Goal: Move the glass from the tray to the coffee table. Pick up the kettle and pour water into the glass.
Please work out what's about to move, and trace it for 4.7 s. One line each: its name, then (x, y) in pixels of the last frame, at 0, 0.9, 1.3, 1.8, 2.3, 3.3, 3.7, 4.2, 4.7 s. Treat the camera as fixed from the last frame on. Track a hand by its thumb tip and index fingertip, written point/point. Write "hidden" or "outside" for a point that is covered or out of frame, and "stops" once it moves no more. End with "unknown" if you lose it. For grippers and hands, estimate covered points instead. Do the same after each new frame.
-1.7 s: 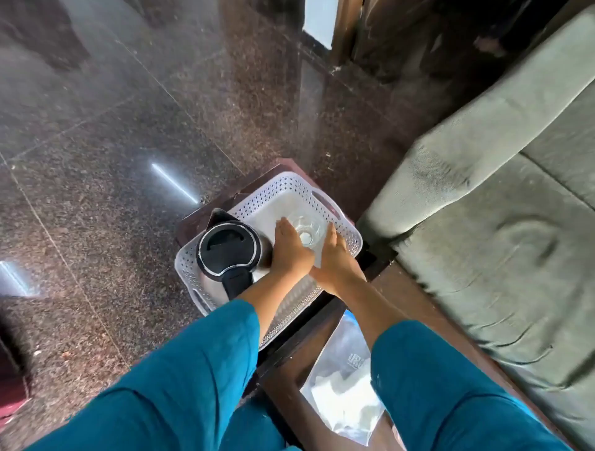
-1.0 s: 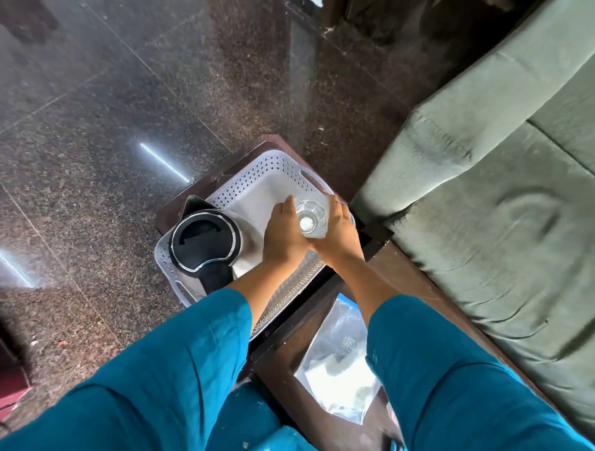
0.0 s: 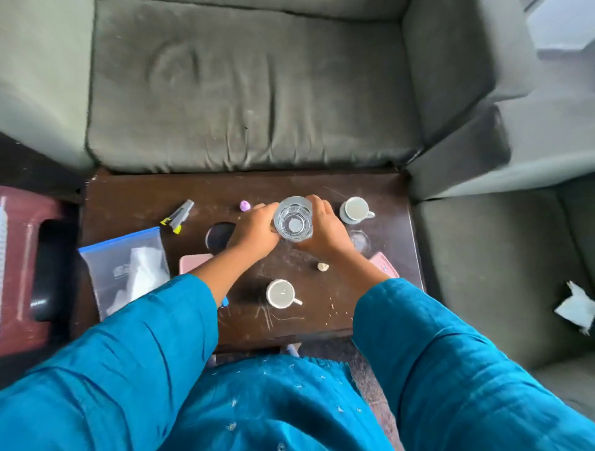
clear drinking glass: (295, 219) (295, 243) stops
steel kettle with black lid: outside outside outside outside outside outside (99, 175) (346, 242) (340, 287)
left hand: (279, 234)/(283, 215) (281, 255)/(287, 234) (284, 262)/(269, 218) (37, 253)/outside outside outside (58, 222)/outside (331, 270)/(329, 197) (295, 262)/(285, 218)
right hand: (286, 239)/(306, 202) (289, 259)/(307, 226) (275, 256)/(301, 205) outside/(16, 189) outside outside (101, 221)/(106, 215) (377, 286)/(393, 282) (373, 314)/(385, 303)

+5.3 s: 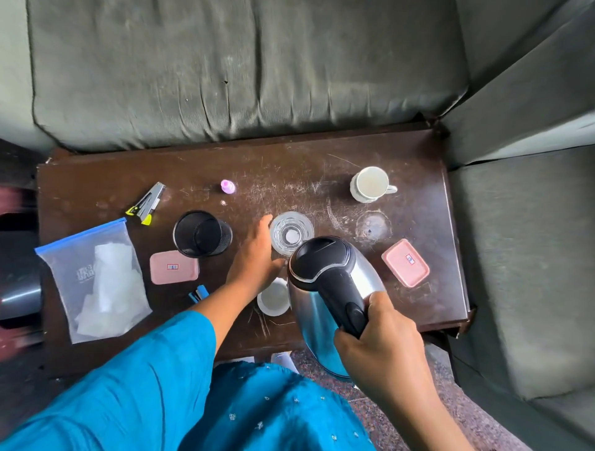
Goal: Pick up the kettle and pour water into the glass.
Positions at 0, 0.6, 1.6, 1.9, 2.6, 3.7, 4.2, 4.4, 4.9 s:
steel kettle with black lid: (333, 296) (329, 292) (323, 290) (322, 289) (324, 291) (326, 291) (343, 297) (349, 289) (248, 269)
left hand: (291, 259)/(272, 217) (289, 250)/(270, 212) (287, 251)/(273, 211) (286, 250)/(274, 210) (286, 251)/(272, 211) (279, 257)/(265, 211) (304, 252)/(316, 246) (305, 255)/(320, 236) (121, 259)/(109, 205)
right hand: (341, 328)/(364, 324) (316, 300)/(353, 306) (296, 283)/(336, 289) (293, 277)/(333, 281) (298, 279)/(331, 278) (297, 281)/(333, 284) (338, 318)/(370, 317) (356, 349)/(390, 340) (204, 443)/(243, 408)

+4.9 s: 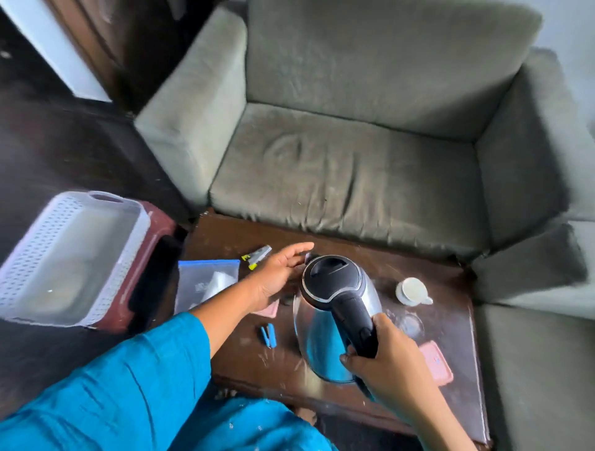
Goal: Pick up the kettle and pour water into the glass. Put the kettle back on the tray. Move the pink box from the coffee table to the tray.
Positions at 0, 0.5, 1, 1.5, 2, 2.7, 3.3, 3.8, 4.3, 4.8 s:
steel kettle with black lid: (335, 312) (173, 270) (85, 273) (91, 284) (70, 290) stops
left hand: (309, 271)/(315, 248) (65, 229)/(57, 233) outside outside (42, 243)/(37, 229) (259, 311)/(259, 302) (285, 317)/(286, 309) (274, 328)/(275, 318) (308, 347)/(312, 330) (358, 376)/(368, 360)
right hand: (345, 353)/(368, 340) (101, 297)/(119, 276) (18, 284)/(27, 264) (39, 295)/(50, 276) (59, 287)/(95, 261) (263, 314)/(288, 306) (305, 338)/(324, 326) (303, 343)/(322, 328) (347, 351)/(374, 336) (389, 370)/(416, 361)

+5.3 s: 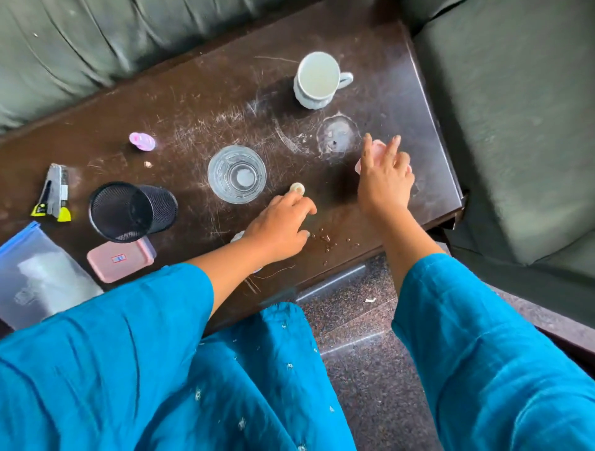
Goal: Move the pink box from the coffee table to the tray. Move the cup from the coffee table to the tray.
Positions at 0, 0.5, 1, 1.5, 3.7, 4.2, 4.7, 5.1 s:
pink lidded box: (379, 156) (305, 179) (159, 269) (101, 301) outside outside outside outside
pink lidded box: (121, 259) (121, 259) (126, 253) (108, 264) outside outside outside outside
left hand: (307, 229)/(312, 209) (236, 231)/(239, 224) (114, 276)/(90, 260) (102, 302)/(70, 276) outside outside outside outside
right hand: (372, 173)/(374, 133) (283, 197)/(318, 148) (160, 298)/(160, 245) (84, 333)/(109, 270) outside outside outside outside

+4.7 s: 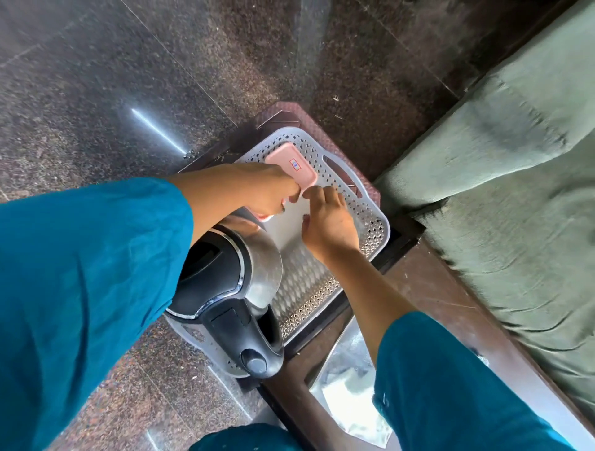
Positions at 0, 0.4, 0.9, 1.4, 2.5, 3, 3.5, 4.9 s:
pink lidded box: (263, 213) (248, 184) stops
white cup: outside outside outside outside outside (458, 420) (322, 228) (298, 234)
white cup: outside outside outside outside outside (561, 402) (367, 228) (326, 218)
left hand: (282, 206)/(289, 205) (378, 280)/(381, 275) outside outside outside (436, 444)/(448, 385) (306, 245)/(305, 202) (304, 242)/(292, 207)
right hand: (315, 214)/(309, 189) (391, 289)/(404, 276) outside outside outside (527, 409)/(573, 362) (351, 249)/(384, 202) (342, 231)/(318, 191)

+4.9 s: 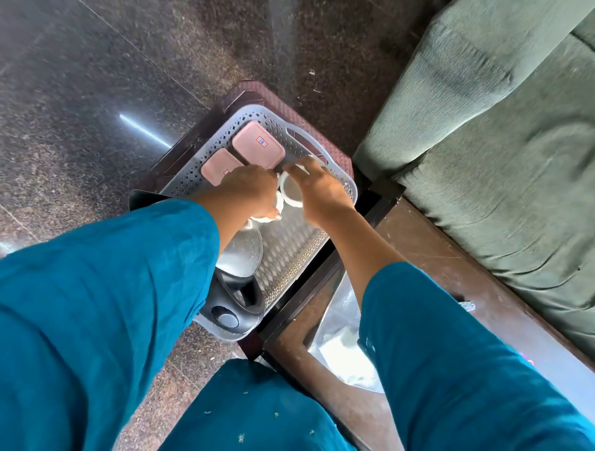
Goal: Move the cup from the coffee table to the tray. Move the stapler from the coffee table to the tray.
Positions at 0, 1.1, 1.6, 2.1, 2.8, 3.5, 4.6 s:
white cup: (270, 206) (262, 193) stops
white cup: (294, 187) (300, 176) stops
grey and yellow stapler: (467, 306) (467, 306) (467, 306) (467, 306) (467, 306) (458, 301) (298, 225)
small blue stapler: (420, 420) (420, 420) (420, 420) (417, 409) (412, 394) (453, 339) hidden
left hand: (280, 214)/(265, 183) (402, 313)/(395, 269) outside outside (430, 355)/(440, 338) (439, 312)/(449, 307) (292, 246)/(302, 243)
right hand: (315, 199)/(287, 163) (416, 299)/(418, 259) outside outside (410, 395)/(422, 382) (446, 334)/(459, 330) (330, 190)/(332, 176)

